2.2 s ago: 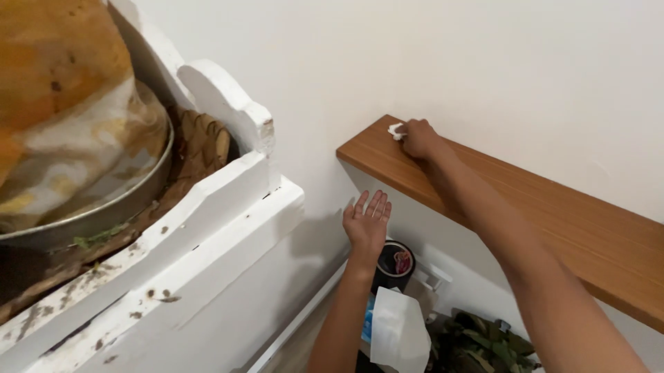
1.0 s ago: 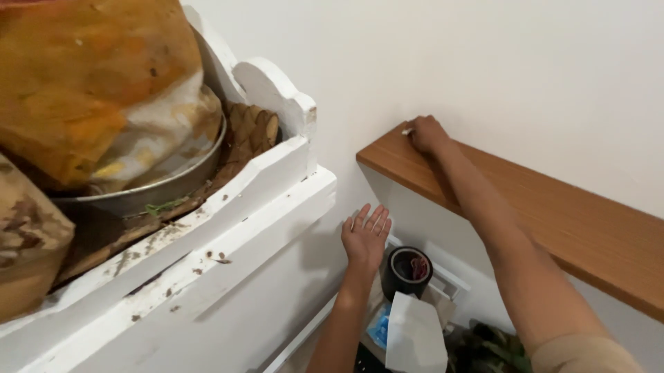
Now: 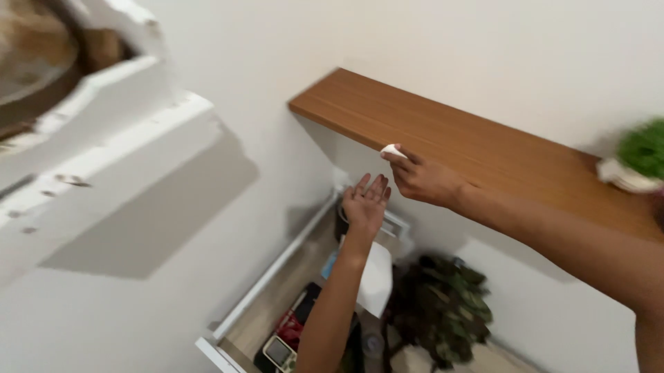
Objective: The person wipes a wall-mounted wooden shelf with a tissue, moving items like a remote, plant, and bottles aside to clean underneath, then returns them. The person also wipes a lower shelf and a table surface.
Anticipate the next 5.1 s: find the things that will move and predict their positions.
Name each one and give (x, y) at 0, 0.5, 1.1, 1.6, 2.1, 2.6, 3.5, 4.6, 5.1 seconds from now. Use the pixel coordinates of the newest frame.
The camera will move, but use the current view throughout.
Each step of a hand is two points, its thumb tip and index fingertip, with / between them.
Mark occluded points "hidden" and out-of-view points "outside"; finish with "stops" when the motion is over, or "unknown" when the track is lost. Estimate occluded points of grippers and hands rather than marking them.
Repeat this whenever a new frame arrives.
crumpled white tissue: (393, 152) (553, 219) outside (591, 370) (453, 359) outside (431, 336) (370, 247) (384, 262)
blue tissue pack with white sheet sticking out: (363, 271) (363, 271) (363, 271) (363, 271) (363, 271) (363, 271) (363, 271) (340, 246) (332, 249)
left hand: (350, 186)/(368, 175) (450, 225)/(477, 217) (587, 284)/(641, 297) (568, 358)/(569, 343) (446, 358)/(439, 348) outside (357, 328)/(363, 331) (346, 261)/(339, 252) (344, 268)/(322, 250)
right hand: (408, 175)/(403, 164) (555, 246)/(547, 229) outside outside/(601, 350) outside/(455, 351) outside (434, 318)/(427, 320) (348, 264)/(349, 243) (385, 258)/(385, 252)

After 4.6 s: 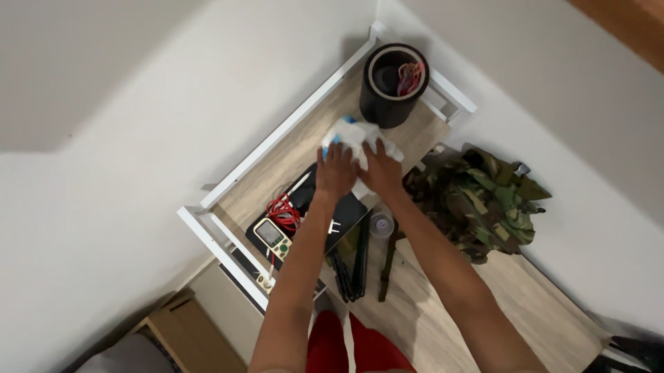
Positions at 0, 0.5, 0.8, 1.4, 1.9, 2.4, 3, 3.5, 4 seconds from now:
crumpled white tissue: (391, 152) (404, 176) (381, 178) (428, 132) (420, 154) (396, 185) outside outside outside
blue tissue pack with white sheet sticking out: (351, 143) (339, 145) (340, 142) (341, 143) (347, 146) (352, 163) (352, 163) hidden hidden
left hand: (355, 163)/(349, 148) (350, 171)/(327, 142) (350, 171)/(327, 142) (349, 170)/(327, 142) (356, 164)/(335, 141) (347, 311)/(345, 301) outside outside outside
right hand: (357, 167)/(365, 141) (406, 172)/(408, 164) (389, 202)/(375, 191) (448, 147)/(430, 126) (432, 171)/(419, 151) (404, 204)/(387, 186) outside outside outside

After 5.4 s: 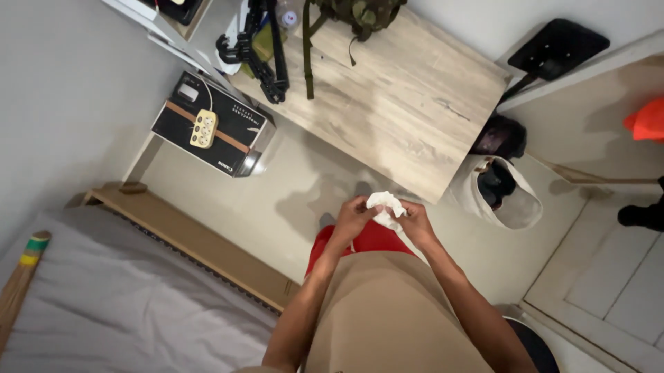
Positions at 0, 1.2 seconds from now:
crumpled white tissue: (385, 206) (494, 139)
left hand: (380, 208)/(377, 206) (422, 179)/(419, 176)
right hand: (388, 210)/(384, 206) (497, 139)/(499, 129)

